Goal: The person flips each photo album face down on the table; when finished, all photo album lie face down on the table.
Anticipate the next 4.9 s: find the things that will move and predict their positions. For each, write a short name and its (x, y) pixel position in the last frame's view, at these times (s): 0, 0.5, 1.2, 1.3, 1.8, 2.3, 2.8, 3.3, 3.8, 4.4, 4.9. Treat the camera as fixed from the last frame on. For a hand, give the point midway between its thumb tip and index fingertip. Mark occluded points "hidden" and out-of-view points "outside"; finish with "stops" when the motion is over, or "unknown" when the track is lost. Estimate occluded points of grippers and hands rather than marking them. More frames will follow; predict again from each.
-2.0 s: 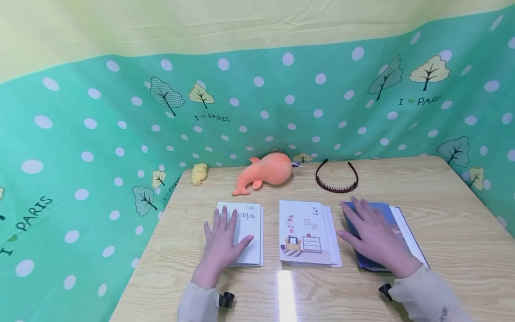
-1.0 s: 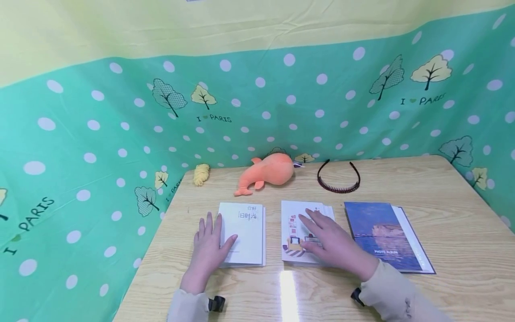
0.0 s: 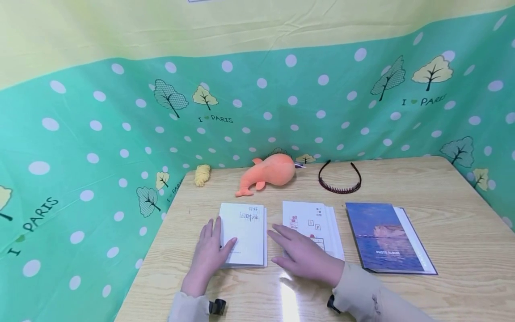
right hand: (268, 247) (255, 250) (251, 253) (251, 253) (249, 249) (253, 245) (256, 245) stops

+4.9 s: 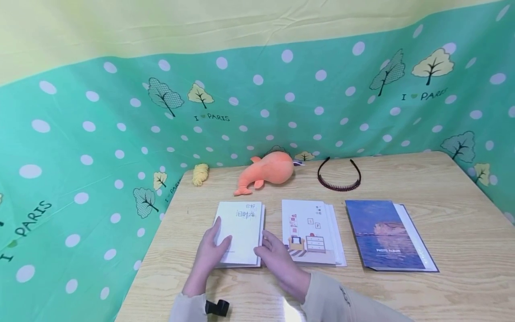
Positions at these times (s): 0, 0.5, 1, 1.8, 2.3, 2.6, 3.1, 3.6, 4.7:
white photo album with Chinese title: (239, 233) (240, 231) (243, 228) (246, 223) (247, 225) (246, 225) (241, 225) (240, 228) (240, 230)
left hand: (220, 229) (222, 229) (235, 230) (246, 229) (240, 229) (232, 227) (216, 226) (218, 233) (231, 245)
right hand: (257, 242) (259, 239) (262, 232) (256, 228) (244, 242) (243, 249) (245, 252) (248, 251) (249, 254)

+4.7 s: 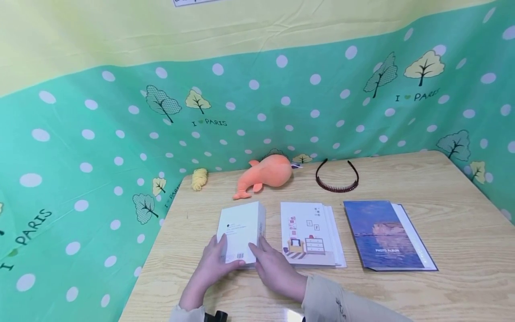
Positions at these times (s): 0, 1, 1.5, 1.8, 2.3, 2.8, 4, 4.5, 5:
left hand: (230, 249) (254, 239) (276, 240) (292, 242) (301, 248) (304, 248) (300, 248) (299, 247) (306, 243)
right hand: (249, 257) (267, 242) (289, 238) (304, 234) (323, 233) (327, 232) (331, 227) (332, 225) (334, 221)

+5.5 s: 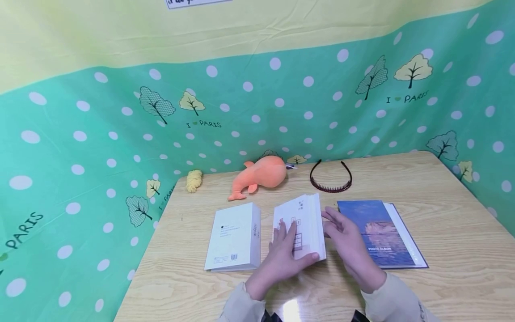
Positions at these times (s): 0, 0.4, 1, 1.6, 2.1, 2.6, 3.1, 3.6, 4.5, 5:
left hand: (303, 238) (303, 235) (298, 230) (290, 229) (276, 229) (272, 232) (280, 238) (284, 247) (301, 246) (325, 241)
right hand: (324, 215) (320, 215) (309, 220) (300, 238) (304, 241) (305, 240) (310, 240) (313, 241) (324, 240) (351, 234)

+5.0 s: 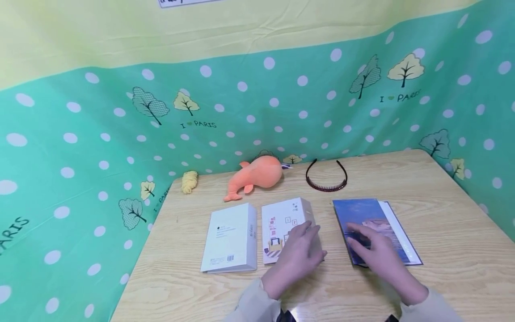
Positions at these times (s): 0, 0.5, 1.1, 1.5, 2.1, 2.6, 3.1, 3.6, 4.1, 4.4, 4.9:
blue photo album with seascape cover: (373, 232) (373, 232) (373, 232) (373, 232) (372, 231) (373, 232) (374, 232) (374, 229) (372, 227) (369, 226) (365, 223)
left hand: (321, 240) (345, 240) (357, 242) (359, 246) (358, 246) (357, 246) (355, 248) (362, 250) (374, 249) (377, 246) (377, 235)
right hand: (346, 233) (381, 234) (402, 235) (400, 237) (405, 230) (411, 226) (412, 224) (412, 221) (405, 218) (401, 219) (391, 219)

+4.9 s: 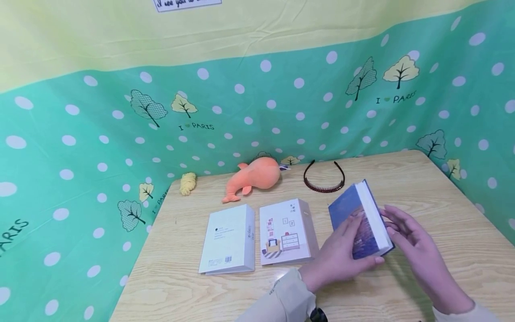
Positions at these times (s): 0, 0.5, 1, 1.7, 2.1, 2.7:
left hand: (373, 235) (367, 228) (361, 222) (339, 221) (340, 228) (338, 237)
right hand: (387, 219) (376, 220) (363, 226) (356, 236) (367, 236) (372, 241)

